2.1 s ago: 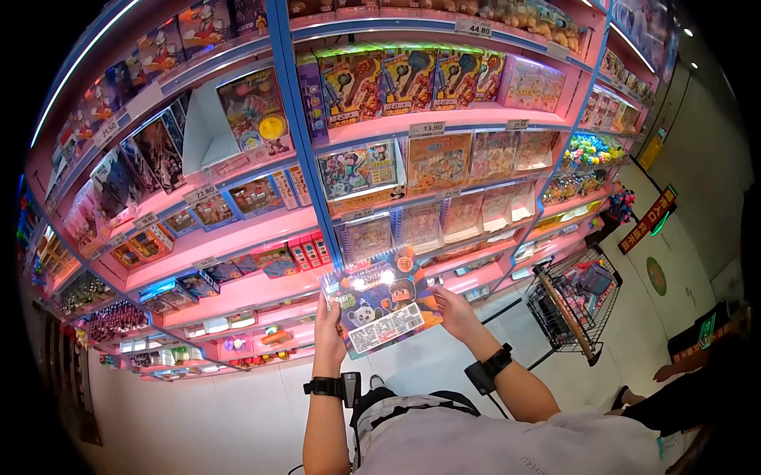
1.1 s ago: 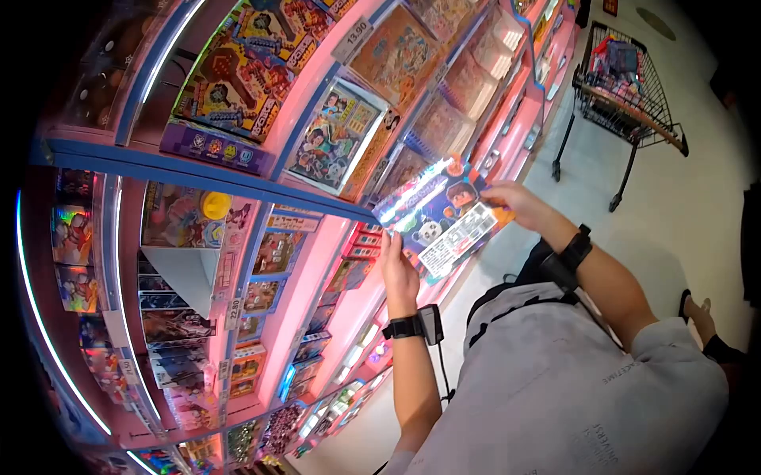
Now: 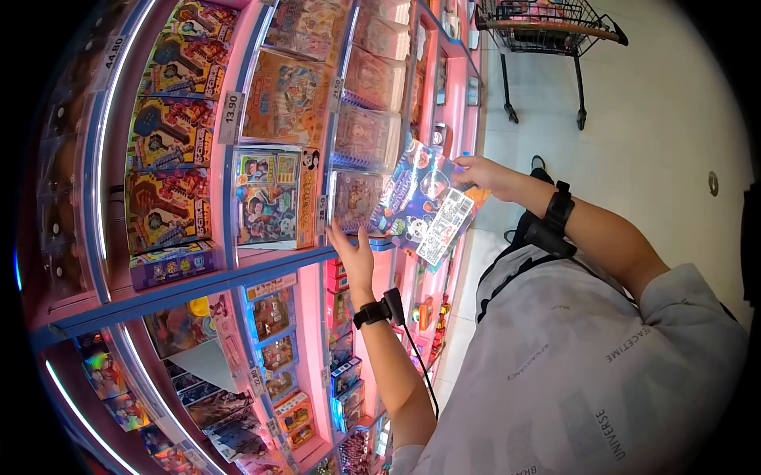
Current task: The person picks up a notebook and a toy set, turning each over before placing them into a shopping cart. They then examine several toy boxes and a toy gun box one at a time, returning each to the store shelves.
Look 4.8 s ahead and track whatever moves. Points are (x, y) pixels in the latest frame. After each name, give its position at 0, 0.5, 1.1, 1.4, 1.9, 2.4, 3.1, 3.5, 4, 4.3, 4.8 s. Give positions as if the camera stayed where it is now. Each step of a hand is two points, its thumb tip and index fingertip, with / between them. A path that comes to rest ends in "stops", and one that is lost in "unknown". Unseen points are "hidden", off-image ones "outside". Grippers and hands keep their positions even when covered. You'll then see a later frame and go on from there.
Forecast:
spiral cartoon notebook: (428, 203) (366, 226) (403, 263) (315, 272) (247, 245) (238, 245) (242, 222) (245, 210) (252, 201) (257, 198) (246, 213)
left hand: (361, 229)/(333, 219) (366, 249)/(366, 226) (387, 264)/(381, 251) (364, 260)/(349, 253) (376, 268)/(372, 257) (303, 286)/(279, 282) (307, 207)/(296, 188) (302, 212)/(297, 188) (277, 210)/(253, 191) (276, 198)/(251, 187) (310, 230)/(281, 223)
right hand: (450, 176)/(444, 174) (407, 260)/(385, 243) (393, 235)/(376, 217) (346, 205)/(329, 194) (271, 196)/(251, 205) (267, 214)/(249, 224) (386, 190)/(349, 173) (414, 189)/(370, 172) (414, 201)/(376, 184) (425, 191)/(386, 172) (296, 180)/(269, 155)

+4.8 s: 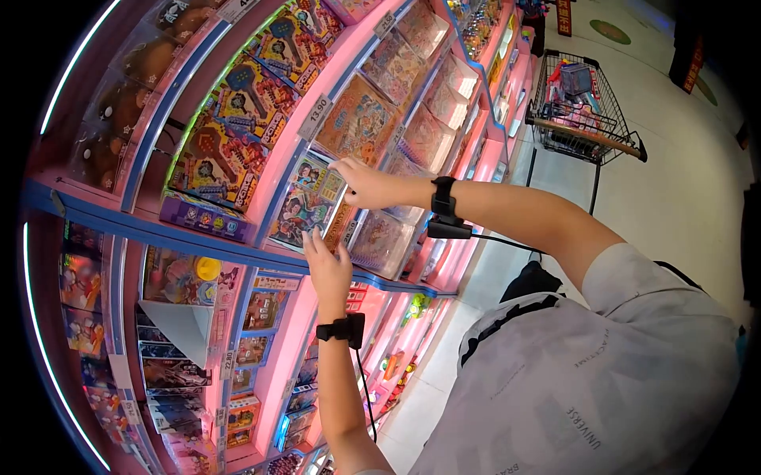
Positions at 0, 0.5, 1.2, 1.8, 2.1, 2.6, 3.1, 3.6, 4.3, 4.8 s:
left hand: (340, 244)/(316, 228) (331, 237)/(297, 220) (317, 223)/(289, 202) (335, 209)/(316, 188) (345, 209)/(326, 185) (346, 156)/(324, 128) (343, 164)/(328, 131) (330, 203)/(308, 189) (422, 278)/(410, 269) (444, 291)/(433, 282)
right hand: (346, 196)/(331, 165) (291, 182)/(299, 166) (305, 185)/(302, 167) (358, 143)/(346, 117) (370, 159)/(352, 132) (406, 174)/(391, 152) (432, 188)/(420, 171) (397, 217)/(388, 201) (454, 245)/(447, 240) (476, 255)/(472, 251)

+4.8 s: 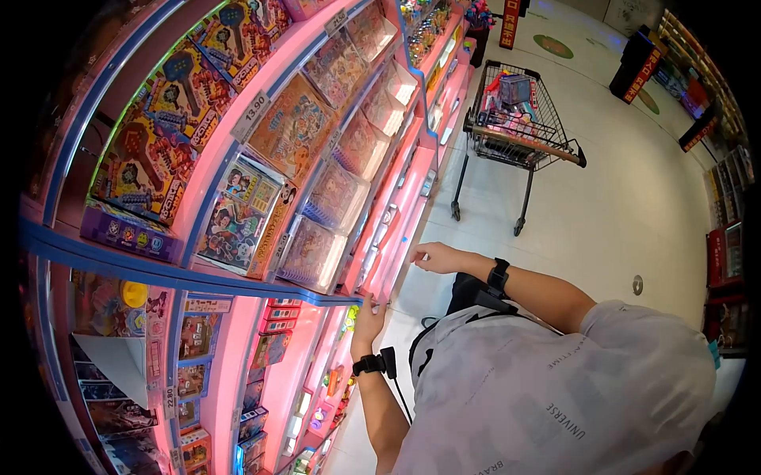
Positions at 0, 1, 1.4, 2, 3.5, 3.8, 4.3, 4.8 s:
pink toy set blister pack: hidden hidden (522, 125) (522, 125) (522, 125) (522, 125) (522, 128) (504, 111)
left hand: (385, 303)/(371, 295) (441, 244)/(427, 235) (505, 188)/(491, 181) (533, 176)/(522, 168) (508, 106)/(507, 108) (513, 124)/(510, 122) (529, 129)/(522, 119) (513, 117)/(512, 105)
right hand: (416, 264)/(411, 261) (479, 203)/(472, 203) (550, 141)/(550, 132) (560, 153)/(555, 149) (555, 131)/(556, 122) stops

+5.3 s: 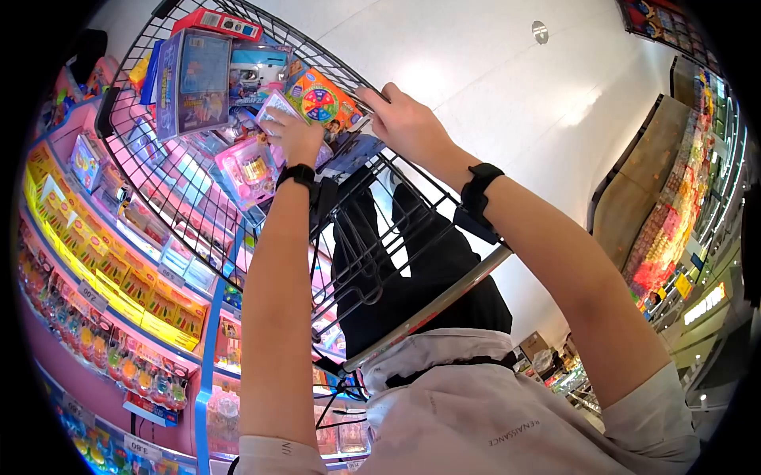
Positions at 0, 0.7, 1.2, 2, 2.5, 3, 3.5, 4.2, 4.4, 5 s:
pink toy set blister pack: (250, 170) (250, 170) (266, 168) (264, 171) (315, 212) (349, 338) (462, 371) outside outside outside
clear patterned box with lilac back: (293, 126) (317, 141) (328, 129) stops
left hand: (315, 121)/(266, 111) (301, 140)/(297, 124) (256, 185)/(241, 182) (261, 198)/(247, 189) (331, 264)/(303, 252) (390, 367)/(349, 352) (454, 370)/(399, 364) outside outside outside/(495, 474)
right hand: (379, 122)/(362, 95) (383, 121)/(366, 97) (382, 121)/(365, 98) (383, 127)/(363, 98) (391, 137)/(366, 112) (441, 198)/(424, 171) (526, 324)/(502, 315) outside outside outside

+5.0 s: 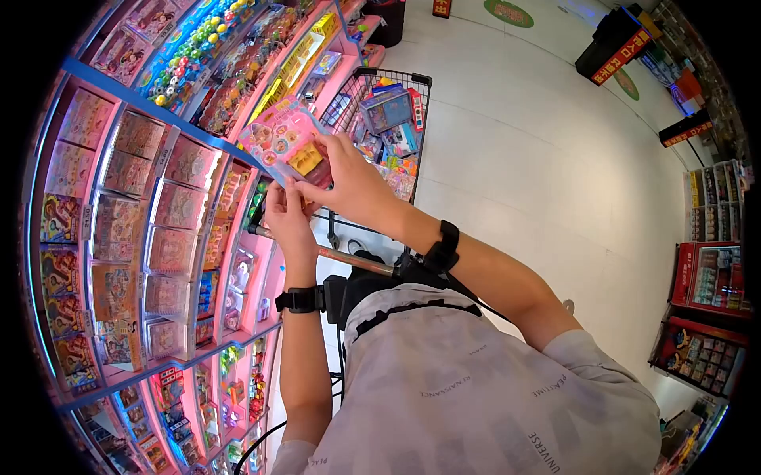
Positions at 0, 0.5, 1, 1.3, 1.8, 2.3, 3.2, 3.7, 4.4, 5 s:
pink toy set blister pack: (289, 145) (292, 157) (211, 266) (203, 314) (206, 337) (293, 375) (220, 373) (248, 347) (279, 320) (284, 292)
left hand: (287, 179)/(298, 179) (275, 187)/(286, 177) (193, 295)/(203, 284) (189, 337)/(195, 325) (202, 360)/(202, 343) (277, 385)/(285, 374) (210, 385)/(219, 379) (234, 351)/(243, 354) (270, 327)/(276, 327) (281, 304)/(284, 300)
right hand: (302, 187)/(321, 138) (330, 151)/(314, 158) (243, 254)/(230, 270) (225, 304)/(219, 317) (235, 338)/(229, 345) (321, 390)/(310, 393) (237, 372)/(236, 376) (264, 356)/(259, 359) (291, 321)/(286, 326) (297, 291)/(293, 294)

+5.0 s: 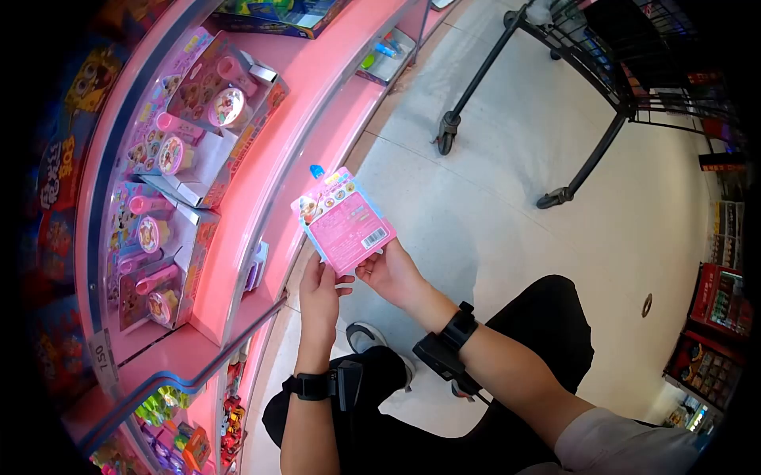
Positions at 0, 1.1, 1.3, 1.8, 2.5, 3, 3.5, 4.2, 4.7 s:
pink toy set blister pack: (342, 222) (296, 311) (294, 319) (282, 326) (269, 341) (260, 305) (241, 241) (234, 294) (239, 299)
left hand: (334, 259)/(336, 248) (293, 340)/(264, 337) (292, 347)/(264, 346) (303, 346)/(242, 337) (299, 366)/(284, 339) (282, 356)/(248, 339) (291, 348)/(260, 329) (289, 343)/(261, 322) (296, 346)/(268, 324)
right hand: (385, 222)/(366, 233) (326, 293)/(305, 302) (322, 301)/(300, 311) (321, 312)/(304, 318) (284, 327)/(261, 250) (255, 285)/(253, 270) (219, 233)/(226, 205) (215, 288)/(207, 262) (215, 286)/(208, 266)

